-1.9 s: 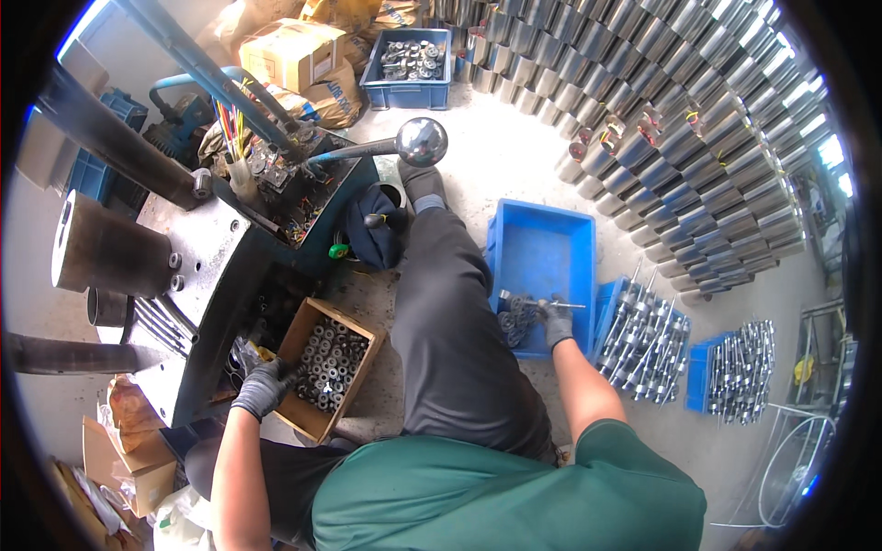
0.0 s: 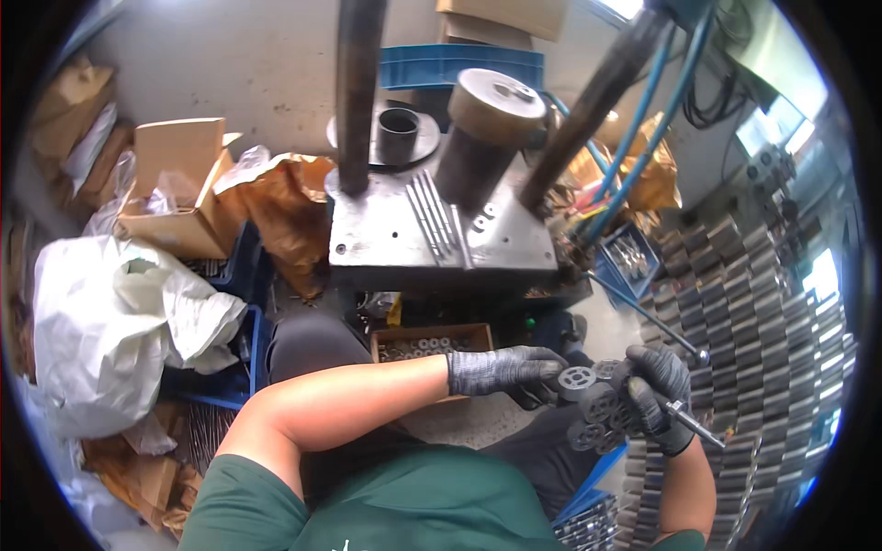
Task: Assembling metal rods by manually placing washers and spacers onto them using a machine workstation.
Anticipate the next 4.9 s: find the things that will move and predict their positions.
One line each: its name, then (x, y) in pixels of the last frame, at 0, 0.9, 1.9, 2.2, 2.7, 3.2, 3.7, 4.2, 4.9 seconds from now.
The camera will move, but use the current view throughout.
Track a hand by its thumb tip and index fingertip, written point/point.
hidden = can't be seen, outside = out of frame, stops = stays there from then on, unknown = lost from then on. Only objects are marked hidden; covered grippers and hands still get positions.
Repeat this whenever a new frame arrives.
steel shaft with collar: (679, 416) (540, 303) (527, 369) (546, 366) (550, 362) (571, 360) (555, 353) (549, 364) (529, 371)
bunch of perforated metal discs: (598, 409) (340, 189) (343, 217) (343, 225) stops
single perforated metal disc: hidden hidden hidden (447, 332) (475, 347) (494, 345) (500, 360) (501, 358) (495, 346)
left hand: (558, 369)/(563, 369) (355, 210)/(332, 178) (372, 252)/(359, 242) (453, 338)/(444, 323) (486, 359)/(479, 332) (492, 353)/(492, 334) (496, 366)/(502, 353) (483, 351)/(488, 333) (489, 358)/(473, 352)
right hand: (633, 384)/(633, 356) (500, 272)/(488, 255) (486, 371)/(485, 368) (505, 358)/(505, 355) (519, 341)/(512, 341) (556, 339)/(544, 338) (528, 341)/(517, 338) (523, 343)/(510, 330) (509, 343)/(503, 331)

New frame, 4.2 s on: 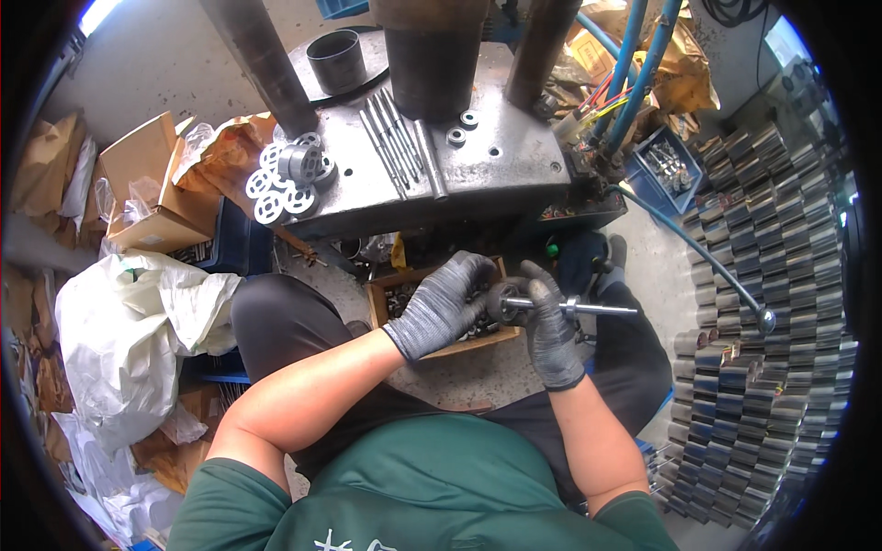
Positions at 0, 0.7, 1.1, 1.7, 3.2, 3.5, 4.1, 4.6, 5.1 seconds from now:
steel shaft with collar: (569, 307) (545, 316) (525, 312) (503, 300) (460, 263) (453, 251) (416, 209) outside outside
single perforated metal disc: (507, 302) (502, 286) (485, 290) (475, 287) (476, 327) (474, 311) (441, 260) outside outside
dark steel sleeve tube: (430, 158) (430, 158) (430, 158) (430, 158) (430, 158) (428, 159) (392, 123) outside outside
left hand: (485, 294)/(489, 271) (495, 301)/(478, 294) (478, 300)/(473, 298) (471, 295)/(466, 297) (473, 296)/(483, 291) (467, 273)/(476, 277) (438, 234)/(441, 229) outside outside
right hand: (532, 283)/(519, 265) (517, 283)/(511, 265) (497, 282)/(491, 268) (481, 275)/(481, 260) (513, 314)/(508, 291) (525, 312)/(516, 292) (503, 310)/(502, 291) (474, 320)/(467, 295) (468, 328)/(465, 309)

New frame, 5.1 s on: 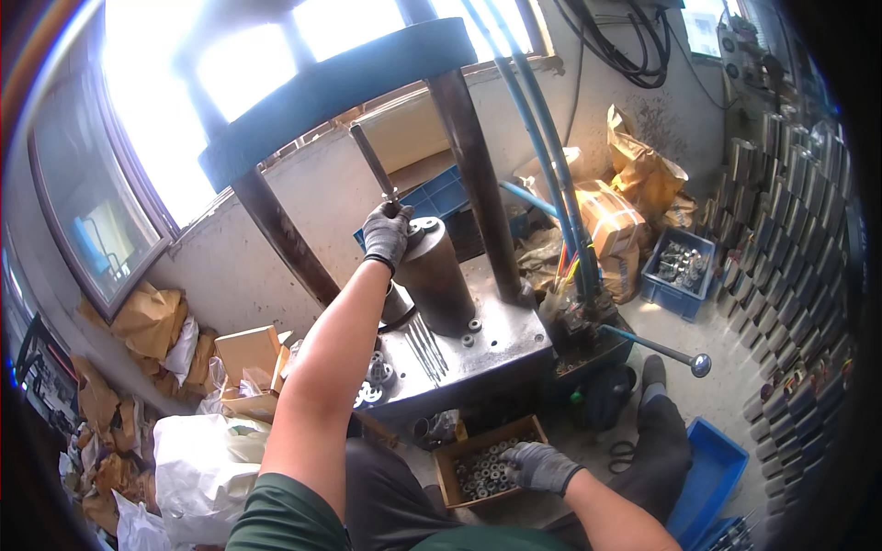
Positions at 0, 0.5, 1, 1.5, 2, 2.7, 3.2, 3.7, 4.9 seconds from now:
steel shaft with collar: (394, 204) (405, 202) (409, 198) (414, 194) (415, 194) (414, 195) (412, 200) (413, 202) (418, 209)
dark steel sleeve tube: (372, 160) (390, 153) (401, 145) (411, 136) (412, 133) (412, 136) (414, 142) (410, 139) (409, 148)
press lever with ball knob: (655, 346) (655, 346) (633, 338) (644, 369) (642, 368) (642, 363) (652, 298) (636, 350) (639, 358)
left hand: (408, 208)/(404, 211) (418, 205)/(415, 205) (418, 202)/(414, 199) (425, 205)/(420, 200) (424, 203)/(418, 197) (424, 203)/(419, 195) (419, 194)/(404, 198) (404, 190)/(411, 189) (406, 196)/(415, 194)
right hand: (504, 469)/(504, 457) (537, 458)/(533, 438) (671, 376)/(667, 361) (667, 437)/(676, 428) (668, 428)/(680, 422) (678, 417)/(674, 407) (694, 230)/(681, 218) (685, 401)/(674, 391) (678, 415)/(673, 409)

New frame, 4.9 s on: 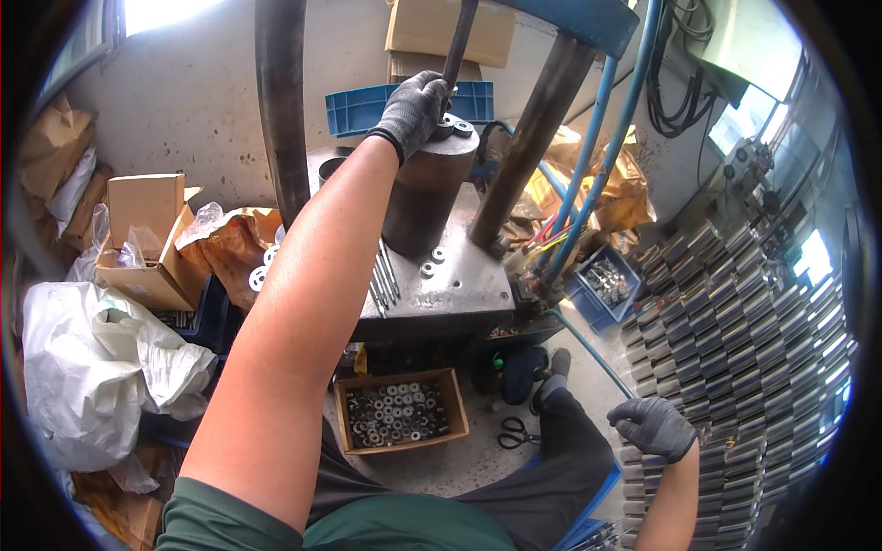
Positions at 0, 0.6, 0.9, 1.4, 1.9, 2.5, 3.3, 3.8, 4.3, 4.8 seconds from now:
steel shaft with collar: (445, 105) (441, 105) (444, 105) (406, 99) (381, 77) (382, 83) (425, 99) (437, 106) stops
single perforated metal disc: (440, 129) (438, 130) (442, 128) (407, 121) hidden hidden (422, 123) (435, 126) stops
dark steel sleeve tube: (459, 41) (455, 43) (456, 45) (417, 41) (390, 27) (384, 38) (433, 41) (450, 47) stops
press lever with ball knob: (598, 358) (597, 358) (600, 351) (620, 347) (629, 354) (629, 354) (629, 354) (625, 306) (627, 278) (624, 286)
bright blue plastic bin: (598, 499) (598, 499) (598, 499) (598, 499) (557, 480) (573, 483) (615, 478) stops
left hand: (443, 84)/(449, 88) (436, 85)/(445, 90) (438, 82)/(447, 87) (399, 73)/(406, 81) (371, 58)/(380, 64) (372, 51)/(375, 59) (409, 64)/(416, 83) (426, 67)/(435, 79) (404, 63)/(410, 63) (435, 323)/(441, 309)
right hand: (622, 422)/(616, 415) (621, 422)/(614, 413) (633, 408)/(627, 394) (662, 365)/(661, 347) (502, 521)/(515, 509) (518, 495)/(524, 498) (649, 426)/(648, 411) (681, 274)/(681, 253) (674, 193)/(673, 214) (677, 215)/(680, 241)

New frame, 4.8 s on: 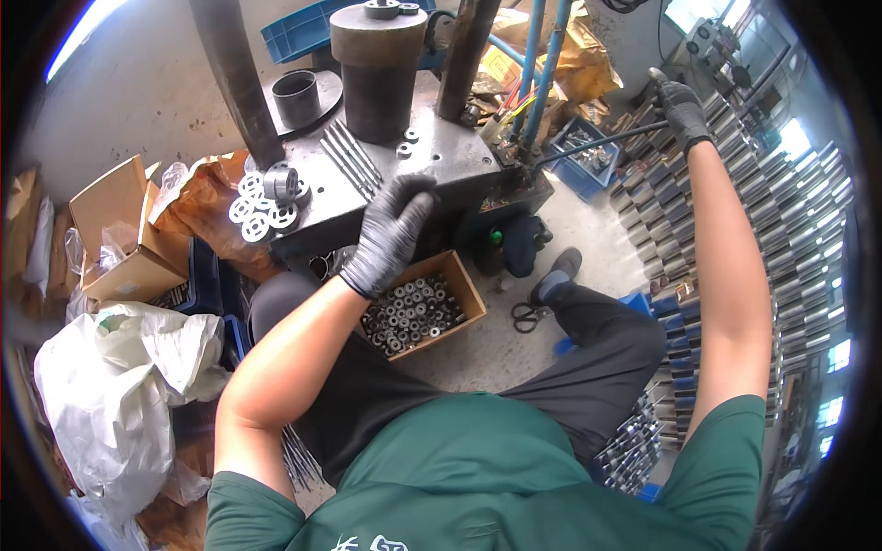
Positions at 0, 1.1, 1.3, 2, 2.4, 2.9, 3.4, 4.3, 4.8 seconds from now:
single perforated metal disc: (382, 10) (382, 10) (382, 10) (382, 10) (382, 10) (382, 10) (383, 3) outside outside
press lever with ball knob: (608, 141) (618, 176) (609, 184) (638, 187) stops
small steel spacer washer: (404, 150) (404, 150) (404, 150) (411, 150) (412, 152) (453, 157) (474, 117) (405, 7) (411, 9)
left hand: (431, 191)/(433, 178) (454, 265)/(450, 251) (462, 273)/(457, 253) (413, 206)/(407, 190) (437, 217)/(434, 200) (369, 8)/(355, 3) outside outside outside
right hand: (646, 69)/(654, 96) (670, 144)/(670, 163) (658, 185)/(662, 180) (405, 170)/(402, 156) (400, 175)/(408, 170) (445, 172)/(446, 162) (462, 137)/(465, 127) (395, 22)/(397, 16) (396, 23)/(404, 8)

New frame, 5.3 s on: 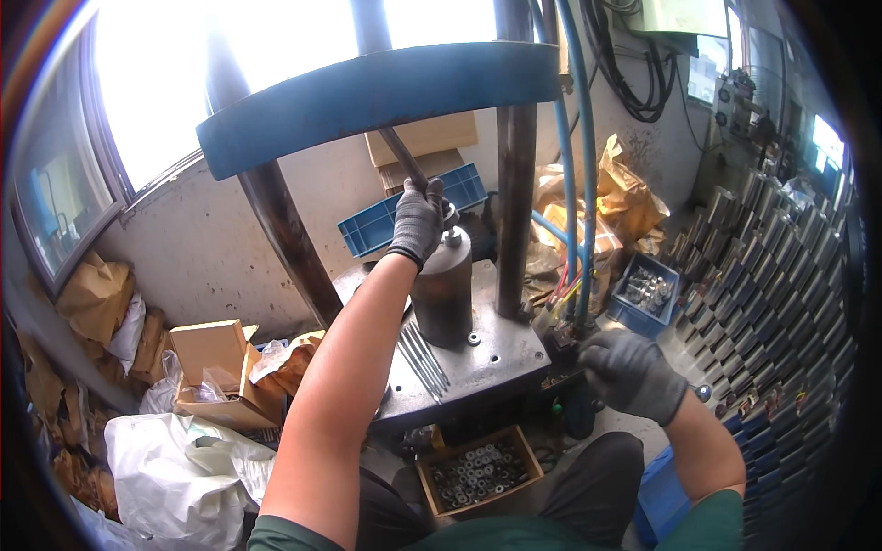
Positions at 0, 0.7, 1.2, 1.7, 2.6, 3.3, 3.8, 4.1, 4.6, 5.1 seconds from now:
dark steel sleeve tube: (405, 158) (417, 147) (433, 134) stops
press lever with ball knob: (649, 346) (637, 313) (643, 350) (636, 383) (651, 342) (634, 388) stops
left hand: (437, 178)/(433, 186) (447, 171)/(440, 182) (455, 166)/(449, 176) (455, 169)/(443, 178) (457, 171)/(447, 179) stops
right hand: (589, 367)/(590, 362) (657, 238)/(658, 214) (679, 336)/(675, 309) (659, 437)/(660, 432) (682, 303)/(683, 284) (656, 452)/(656, 444) (665, 435)/(659, 426) stops

